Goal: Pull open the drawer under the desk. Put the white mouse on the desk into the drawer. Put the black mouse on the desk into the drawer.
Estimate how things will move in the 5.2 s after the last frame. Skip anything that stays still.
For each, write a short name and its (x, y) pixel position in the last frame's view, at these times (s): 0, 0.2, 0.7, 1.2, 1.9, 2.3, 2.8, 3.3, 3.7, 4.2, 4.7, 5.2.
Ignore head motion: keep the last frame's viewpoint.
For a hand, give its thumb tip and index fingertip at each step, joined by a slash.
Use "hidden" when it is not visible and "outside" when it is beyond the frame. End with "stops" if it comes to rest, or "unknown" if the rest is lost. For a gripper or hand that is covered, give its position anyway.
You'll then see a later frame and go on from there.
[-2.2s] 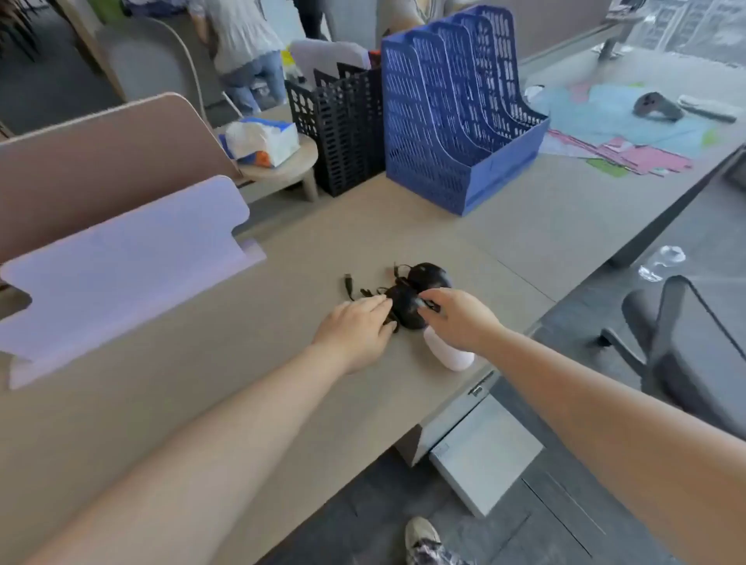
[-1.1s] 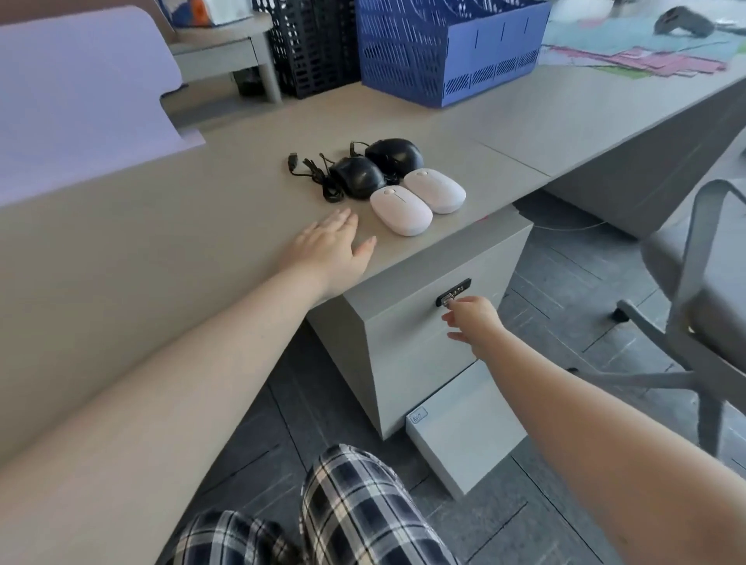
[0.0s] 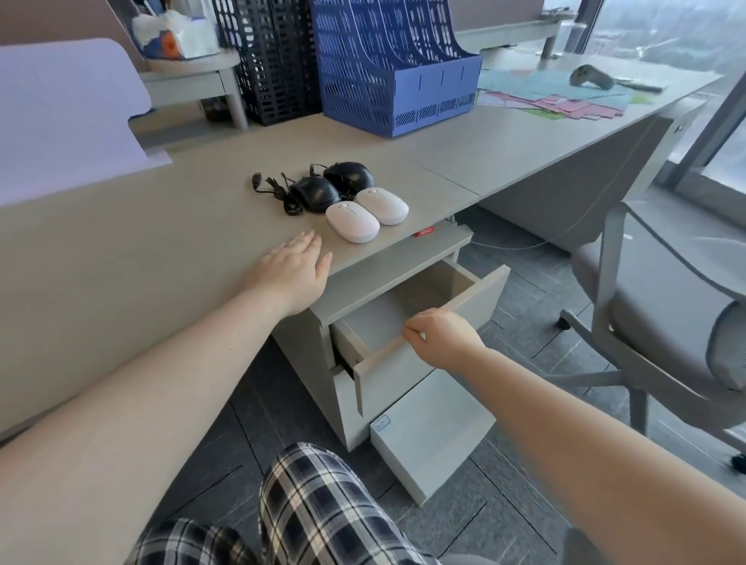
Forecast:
grey drawer with lock: (422, 326) (426, 334) (453, 367) (456, 382) stops
pinkish-white wireless mouse: (352, 221) (352, 221) (352, 221) (352, 221) (352, 220) (356, 217) (412, 253) (416, 343) (420, 349) (422, 344) (409, 345) (409, 345)
white wireless mouse: (381, 205) (381, 205) (381, 205) (381, 205) (381, 205) (380, 200) (442, 237) (439, 317) (432, 328) stops
left hand: (325, 255)/(315, 234) (334, 265)/(321, 240) (338, 271)/(323, 242) (339, 267)/(326, 243) (366, 230)/(327, 194) (379, 232)/(333, 188) (432, 274)/(384, 220) (436, 356)/(400, 324) (435, 365)/(400, 312) (437, 356)/(399, 312) (389, 196)/(379, 198) (334, 171)/(288, 162)
right hand: (409, 325)/(416, 338) (431, 341)/(444, 358) (481, 403)/(503, 410) (457, 385)/(485, 401) (397, 210)/(404, 203) (373, 202)/(386, 179) (438, 253)/(452, 245) (436, 328)/(443, 306) (432, 342)/(439, 322) (434, 327)/(439, 314) (403, 207)/(407, 203) (342, 172)/(361, 147)

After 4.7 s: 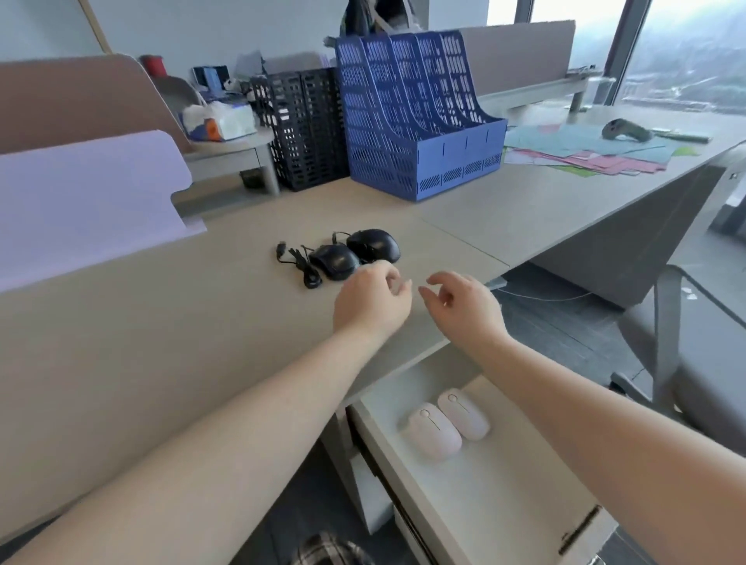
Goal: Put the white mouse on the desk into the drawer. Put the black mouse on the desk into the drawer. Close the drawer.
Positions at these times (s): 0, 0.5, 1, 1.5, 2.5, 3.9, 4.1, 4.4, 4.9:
grey drawer with lock: (484, 472) (484, 472) (484, 472) (484, 472) (484, 472) (484, 472) (484, 472) (494, 481) (462, 442)
black wired mouse: (335, 261) (338, 260) (340, 257) (347, 287) (483, 496) (505, 530) (499, 522) stops
black wired mouse: (373, 246) (369, 241) (371, 243) (408, 269) (521, 454) (526, 469) (532, 477) stops
left hand: (407, 276)/(398, 276) (354, 244)/(311, 233) (357, 258)/(332, 257) (378, 298)/(356, 283) (521, 511)/(487, 471) (504, 498)/(469, 467) (500, 447)/(468, 433) (460, 372)/(446, 352) (390, 295)/(368, 280)
right hand: (424, 286)/(428, 279) (363, 243)/(383, 217) (367, 254)/(376, 227) (407, 283)/(412, 252) (523, 465)/(526, 428) (518, 454)/(525, 438) (548, 444)/(550, 439) (602, 479)/(653, 461) (547, 412)/(557, 413)

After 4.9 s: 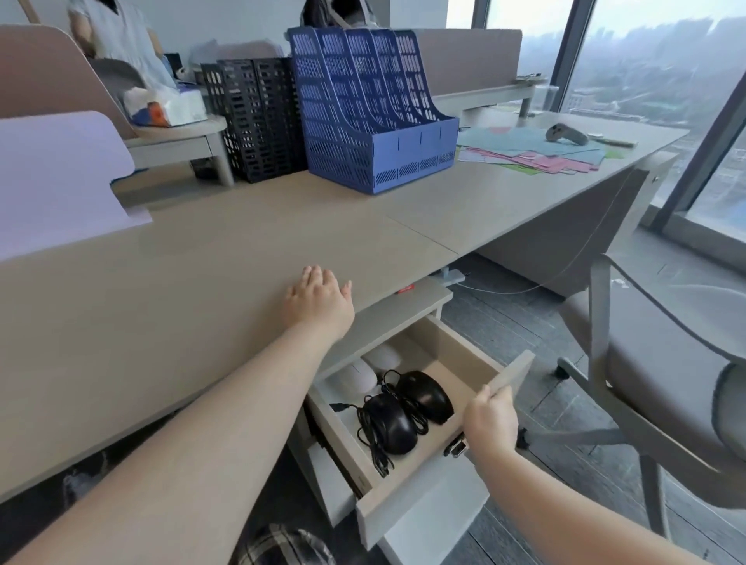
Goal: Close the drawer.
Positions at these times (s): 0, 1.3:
grey drawer with lock: (417, 425) (389, 377)
left hand: (343, 282)/(322, 268) (347, 269)/(330, 251)
right hand: (490, 388)/(500, 389) (410, 342)/(406, 352)

